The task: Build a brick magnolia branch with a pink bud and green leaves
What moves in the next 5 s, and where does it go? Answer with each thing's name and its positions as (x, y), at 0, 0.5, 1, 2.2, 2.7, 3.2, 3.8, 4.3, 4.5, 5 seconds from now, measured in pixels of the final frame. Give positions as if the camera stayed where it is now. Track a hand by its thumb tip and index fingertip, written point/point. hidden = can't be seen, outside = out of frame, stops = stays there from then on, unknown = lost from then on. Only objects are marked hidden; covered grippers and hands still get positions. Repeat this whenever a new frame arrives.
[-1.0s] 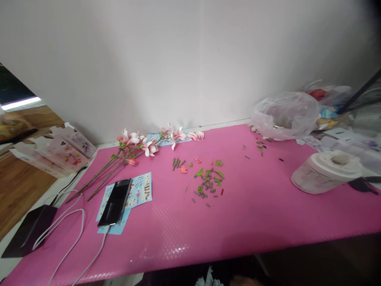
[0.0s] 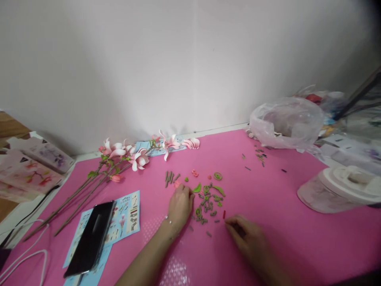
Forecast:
left hand: (192, 194)/(194, 197) (194, 209)/(192, 211) (181, 205)/(182, 203) (175, 203)/(174, 197) (181, 207)/(180, 200) (181, 208)/(182, 203) (179, 205)/(181, 201) (167, 198)/(167, 194) (170, 199)/(168, 195) (170, 199)/(172, 198)
right hand: (229, 223)/(227, 228) (228, 235)/(224, 239) (208, 223)/(207, 228) (220, 239)/(218, 243) (215, 215)/(213, 218) (224, 199)/(224, 202) (198, 207)/(197, 214) (191, 202)/(191, 206) (188, 202)/(189, 205) (198, 200)/(197, 204)

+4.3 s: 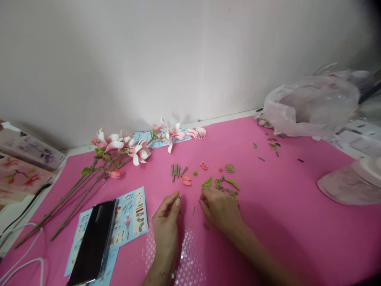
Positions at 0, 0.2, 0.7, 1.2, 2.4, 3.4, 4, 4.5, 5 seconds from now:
thin green rod: (193, 210) (193, 210) (193, 210) (193, 210) (219, 222) (223, 222) (223, 226) (225, 226) (218, 220)
tiny pink brick piece: hidden hidden hidden hidden (224, 225) (221, 227) (220, 230) (222, 231) (223, 235)
left hand: (179, 198)/(177, 192) (183, 199)/(179, 193) (183, 199)/(183, 197) (186, 200)/(187, 201) (215, 224)/(214, 221) (215, 222)/(217, 230) (214, 226)/(218, 234) (214, 226)/(218, 236) (203, 220)/(208, 229)
right hand: (204, 200)/(204, 204) (201, 199)/(201, 202) (213, 198)/(212, 202) (200, 270)/(193, 275) (228, 228)/(225, 229) (225, 230)/(223, 232) (224, 233)/(220, 235) (225, 233)/(223, 234) (227, 237)/(224, 240)

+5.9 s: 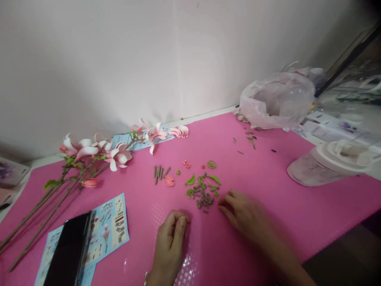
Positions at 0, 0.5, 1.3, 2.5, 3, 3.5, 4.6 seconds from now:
small red cylindrical connector: (204, 216) (194, 225) (197, 229) (206, 234) (212, 242) stops
left hand: (184, 215)/(186, 229) (188, 213)/(187, 231) (190, 223)/(193, 236) (201, 237)/(205, 238) (211, 246)/(215, 242) (207, 243)/(210, 243) (206, 244)/(205, 249)
right hand: (223, 205)/(223, 210) (201, 234)/(194, 231) (204, 230)/(201, 237) (209, 236)/(206, 238) (215, 242)/(210, 245) (216, 238)/(210, 240) (214, 237)/(211, 245)

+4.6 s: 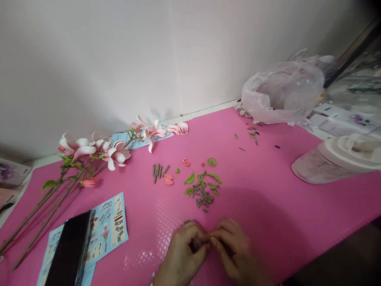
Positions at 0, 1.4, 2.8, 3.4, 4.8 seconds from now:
left hand: (205, 244)/(204, 250) (206, 242)/(207, 253) (207, 243)/(208, 254) (209, 243)/(207, 258) (210, 240)/(213, 241)
right hand: (214, 237)/(210, 245) (215, 236)/(210, 246) (216, 238)/(217, 254) (217, 239)/(214, 251) (214, 239)/(216, 249)

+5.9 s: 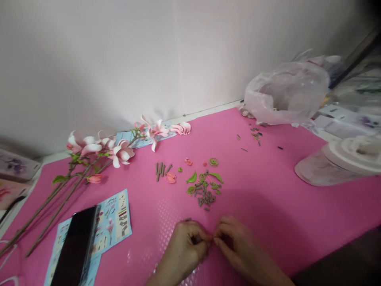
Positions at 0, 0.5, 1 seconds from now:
small red cylindrical connector: (213, 239) (219, 242) (226, 245)
left hand: (207, 243)/(217, 251) (210, 246)/(216, 234) (211, 241)/(213, 238)

